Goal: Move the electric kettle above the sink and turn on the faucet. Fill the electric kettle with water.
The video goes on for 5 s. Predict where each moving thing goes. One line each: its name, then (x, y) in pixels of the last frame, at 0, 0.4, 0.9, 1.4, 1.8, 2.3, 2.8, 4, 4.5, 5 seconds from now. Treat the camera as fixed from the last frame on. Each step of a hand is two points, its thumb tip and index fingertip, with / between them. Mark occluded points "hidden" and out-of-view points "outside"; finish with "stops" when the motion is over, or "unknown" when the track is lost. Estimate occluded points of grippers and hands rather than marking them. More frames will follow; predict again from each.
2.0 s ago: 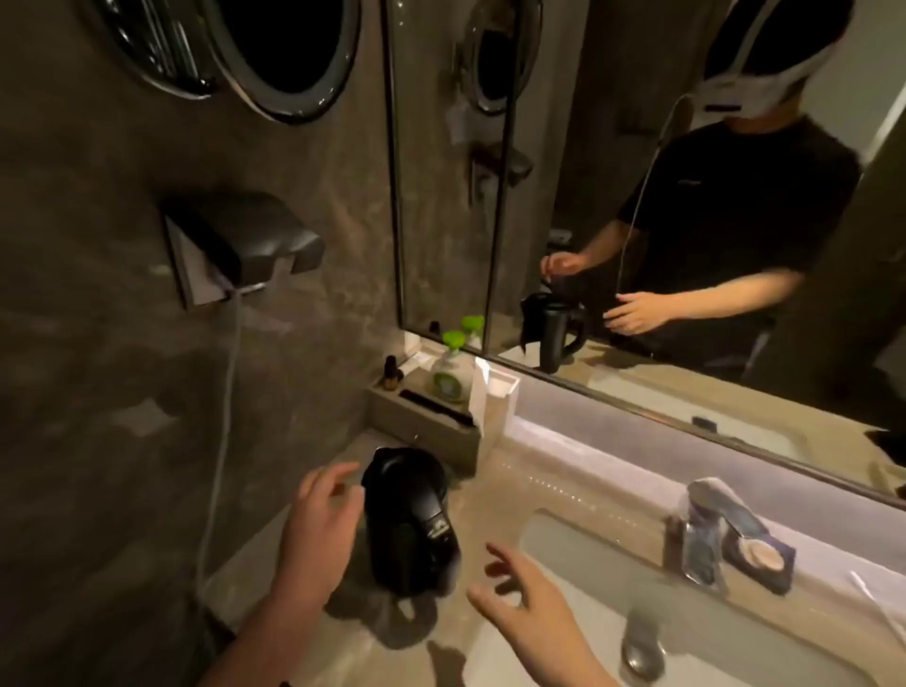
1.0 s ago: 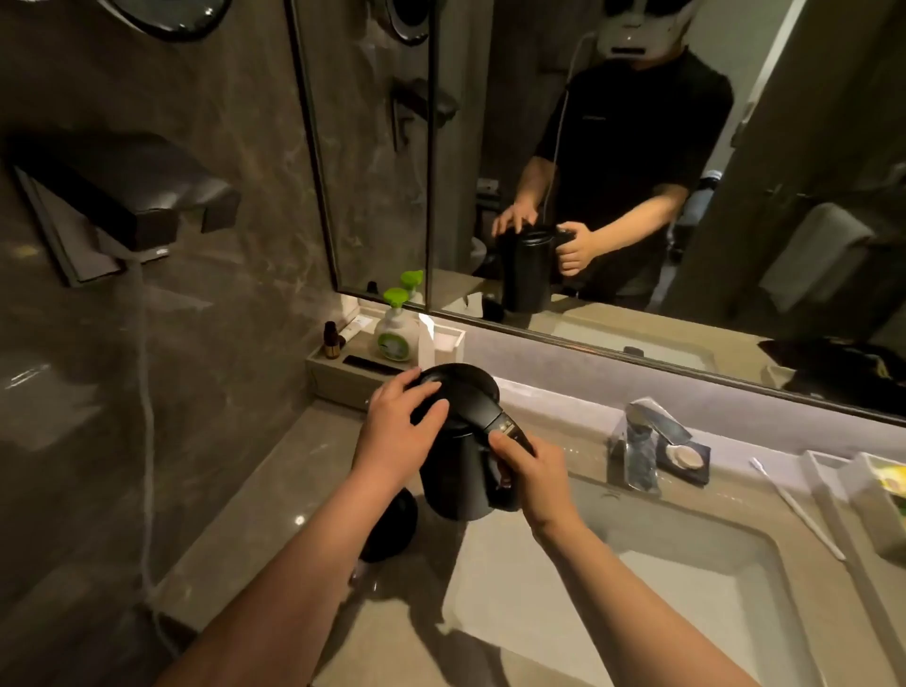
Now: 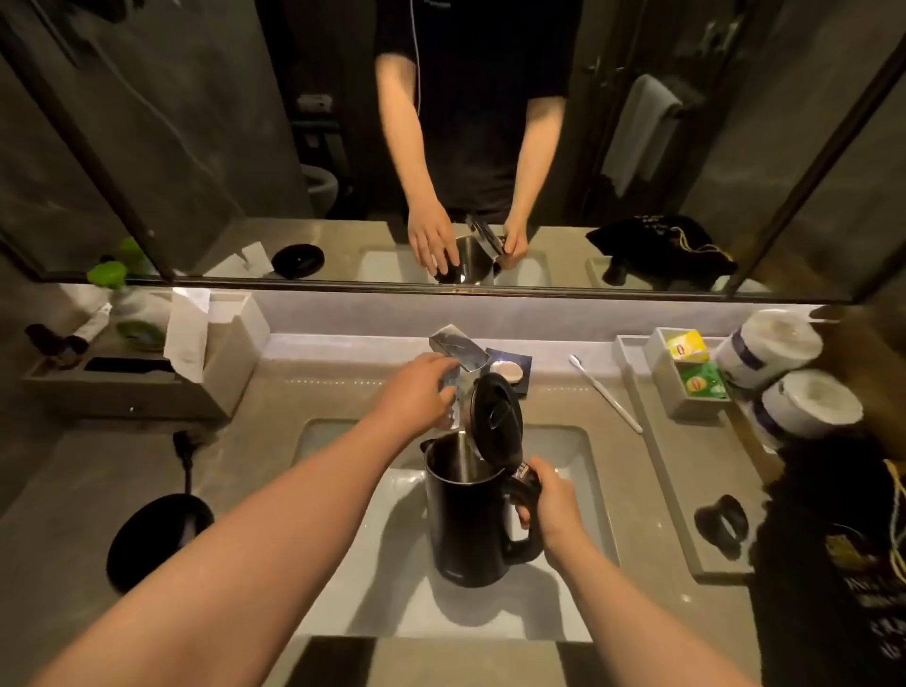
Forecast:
black electric kettle: (470, 503) (464, 486) (463, 481) (459, 480) stops
left hand: (453, 389)/(456, 361) (464, 370)/(470, 347) (469, 353)/(460, 351) (451, 365)/(464, 343) (442, 369)/(460, 340) (437, 372)/(460, 340) stops
right hand: (528, 458)/(510, 486) (522, 447)/(512, 470) (524, 446)/(506, 464) (518, 446)/(502, 465) (517, 446)/(499, 463) (508, 444)/(495, 469) (503, 449)/(491, 474) (486, 466)/(486, 479) stops

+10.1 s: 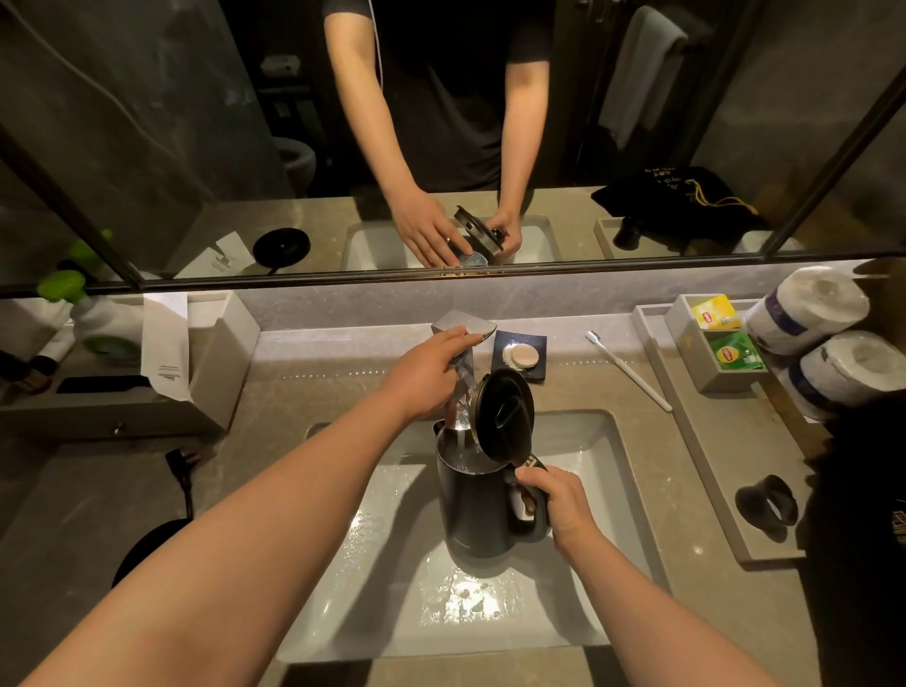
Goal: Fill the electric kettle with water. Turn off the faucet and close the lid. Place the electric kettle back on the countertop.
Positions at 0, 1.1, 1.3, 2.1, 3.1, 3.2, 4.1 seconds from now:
black electric kettle: (480, 486) (481, 485) (481, 484) (492, 503) (491, 499) (485, 497) (131, 619)
left hand: (447, 367)/(479, 330) (447, 371)/(480, 332) (448, 371)/(480, 331) (486, 373)/(487, 350) (442, 449)/(432, 396) (426, 443)/(389, 387) (4, 627)/(11, 597)
right hand: (518, 475)/(514, 486) (520, 476)/(519, 486) (519, 477)/(519, 488) (528, 497)/(536, 507) (559, 482)/(569, 496) (556, 482)/(562, 491) (207, 572)/(224, 538)

